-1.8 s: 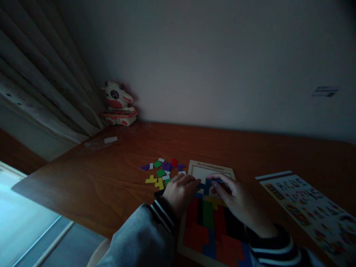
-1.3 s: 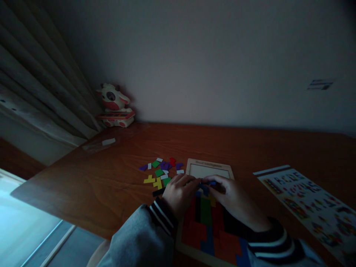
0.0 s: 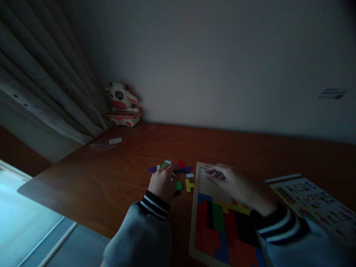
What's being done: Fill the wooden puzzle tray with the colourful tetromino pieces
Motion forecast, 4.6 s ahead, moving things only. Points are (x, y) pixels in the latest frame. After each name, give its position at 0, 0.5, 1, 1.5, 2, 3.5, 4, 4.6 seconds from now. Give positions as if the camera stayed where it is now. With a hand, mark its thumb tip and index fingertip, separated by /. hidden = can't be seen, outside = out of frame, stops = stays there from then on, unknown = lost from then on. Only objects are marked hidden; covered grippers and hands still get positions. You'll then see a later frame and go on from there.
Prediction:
red puzzle piece: (181, 164) (183, 163) (185, 164) (227, 168) hidden (217, 197) stops
blue puzzle piece: (188, 176) (173, 168) (174, 169) (185, 173) (199, 180) (198, 180) (198, 179) (201, 180)
left hand: (178, 175)/(179, 172) (169, 172)/(172, 168) (172, 173)/(174, 170) (182, 175)/(184, 173) (195, 182)/(197, 179) (193, 182)/(196, 180) (193, 181)/(195, 180) (196, 182)/(199, 180)
right hand: (208, 175)/(205, 174) (180, 167)/(182, 167) (183, 171)/(184, 166) (226, 168)/(225, 165) unknown

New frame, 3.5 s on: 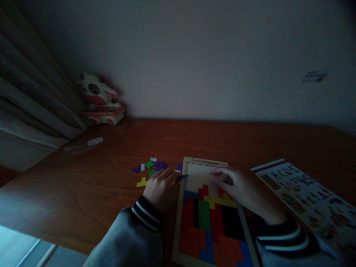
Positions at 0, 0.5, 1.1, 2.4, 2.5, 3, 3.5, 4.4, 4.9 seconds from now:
blue puzzle piece: hidden hidden hidden (212, 177) (212, 177) (203, 187) (209, 181) (217, 171) (223, 168)
blue puzzle piece: (183, 177) (183, 176) (185, 177) (188, 178) (190, 178) (200, 190) (205, 183) (211, 173) (217, 169)
left hand: (178, 179)/(181, 177) (178, 178)/(181, 177) (181, 179)/(184, 177) (184, 181)/(187, 179) (185, 182)/(189, 180) (198, 190)/(206, 186) (150, 175)/(150, 169) (151, 175)/(156, 168) (195, 177)/(200, 177)
right hand: (214, 180)/(210, 177) (220, 191)/(220, 191) (213, 188)/(202, 191) (217, 176)/(213, 171) (216, 177)/(213, 170) (206, 188)/(202, 187) unknown

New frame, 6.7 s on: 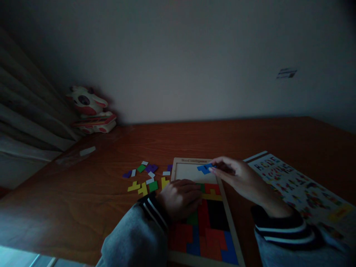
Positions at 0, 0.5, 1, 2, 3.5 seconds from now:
blue puzzle piece: (208, 168) (207, 169) (193, 175) (195, 164) (196, 165)
blue puzzle piece: (203, 169) (202, 171) (190, 177) (171, 173) (182, 193)
left hand: (201, 200)/(203, 195) (200, 197)/(203, 195) (186, 180)/(187, 176) (171, 177)/(172, 170) (174, 199)/(186, 188)
right hand: (211, 168)/(209, 168) (210, 170)/(207, 168) (196, 176)/(190, 174) (199, 167)/(193, 158) (200, 169)/(194, 162)

